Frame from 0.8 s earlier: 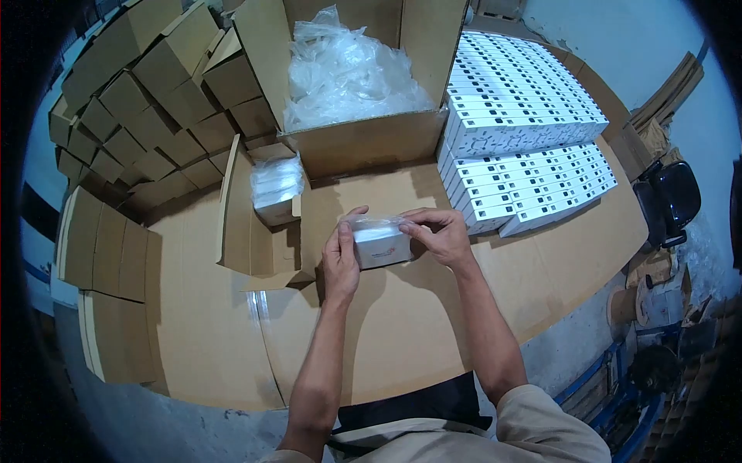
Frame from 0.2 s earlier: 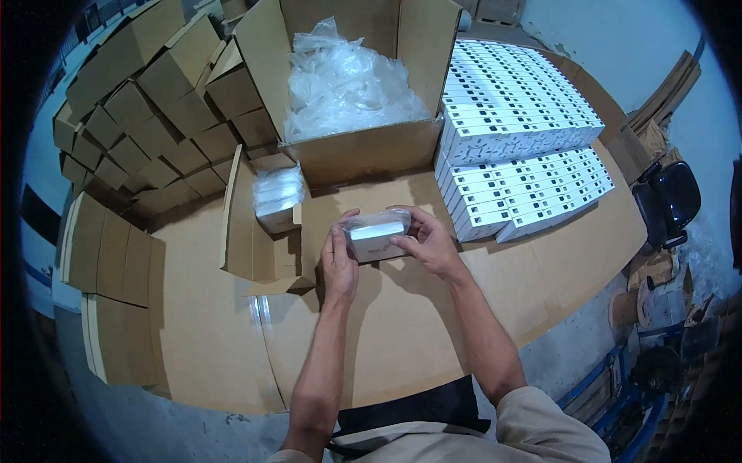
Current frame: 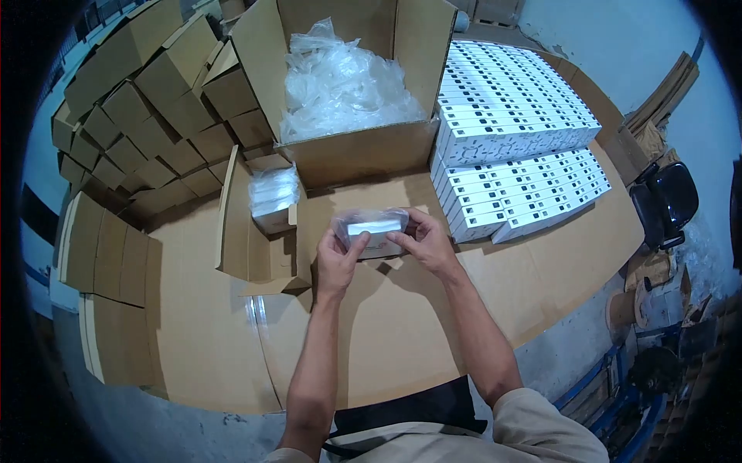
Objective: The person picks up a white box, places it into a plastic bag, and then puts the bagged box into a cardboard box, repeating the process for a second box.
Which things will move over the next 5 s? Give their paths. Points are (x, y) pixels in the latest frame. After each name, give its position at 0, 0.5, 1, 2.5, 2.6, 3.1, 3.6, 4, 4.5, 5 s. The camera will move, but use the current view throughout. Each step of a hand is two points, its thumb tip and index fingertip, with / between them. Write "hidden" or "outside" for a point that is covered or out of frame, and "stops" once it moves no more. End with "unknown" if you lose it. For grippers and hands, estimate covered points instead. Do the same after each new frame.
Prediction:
white box in clear plastic bag: (373, 237) (373, 242) (375, 240) (375, 241) (376, 243) (373, 239) (283, 194) (265, 210) (274, 209) (269, 215)
left hand: (362, 230)/(360, 215) (358, 231)/(353, 229) (357, 226)/(348, 223) (369, 246)/(364, 230) (368, 246)/(362, 227) (367, 254)/(340, 225) (370, 319)/(347, 285) stops
right hand: (387, 237)/(385, 215) (393, 229)/(401, 233) (392, 244)/(381, 224) (392, 243)/(388, 225) (392, 243)/(386, 224) (391, 242)/(386, 224) (309, 208)/(307, 188) (293, 210)/(286, 193) (301, 211)/(288, 191) (303, 219)/(278, 208)

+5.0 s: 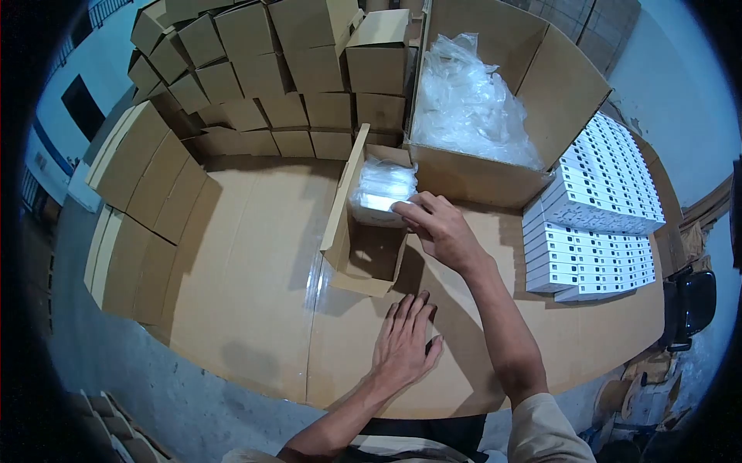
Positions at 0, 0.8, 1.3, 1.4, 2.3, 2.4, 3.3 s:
small white box with black label: (565, 295) (565, 295) (565, 295) (565, 295) (578, 301) (576, 304) (512, 281)
left hand: (438, 339)/(430, 307) (438, 340)/(431, 306) (449, 315)/(442, 285) (455, 293)/(450, 263) (464, 259)/(464, 235) (464, 259)/(464, 235) (465, 256)/(459, 229)
right hand: (415, 226)/(397, 207) (395, 218)/(392, 211) (448, 239)/(452, 200) (491, 254)/(499, 216) (585, 317)/(597, 302) (585, 320)/(597, 305) (524, 294)/(534, 276)

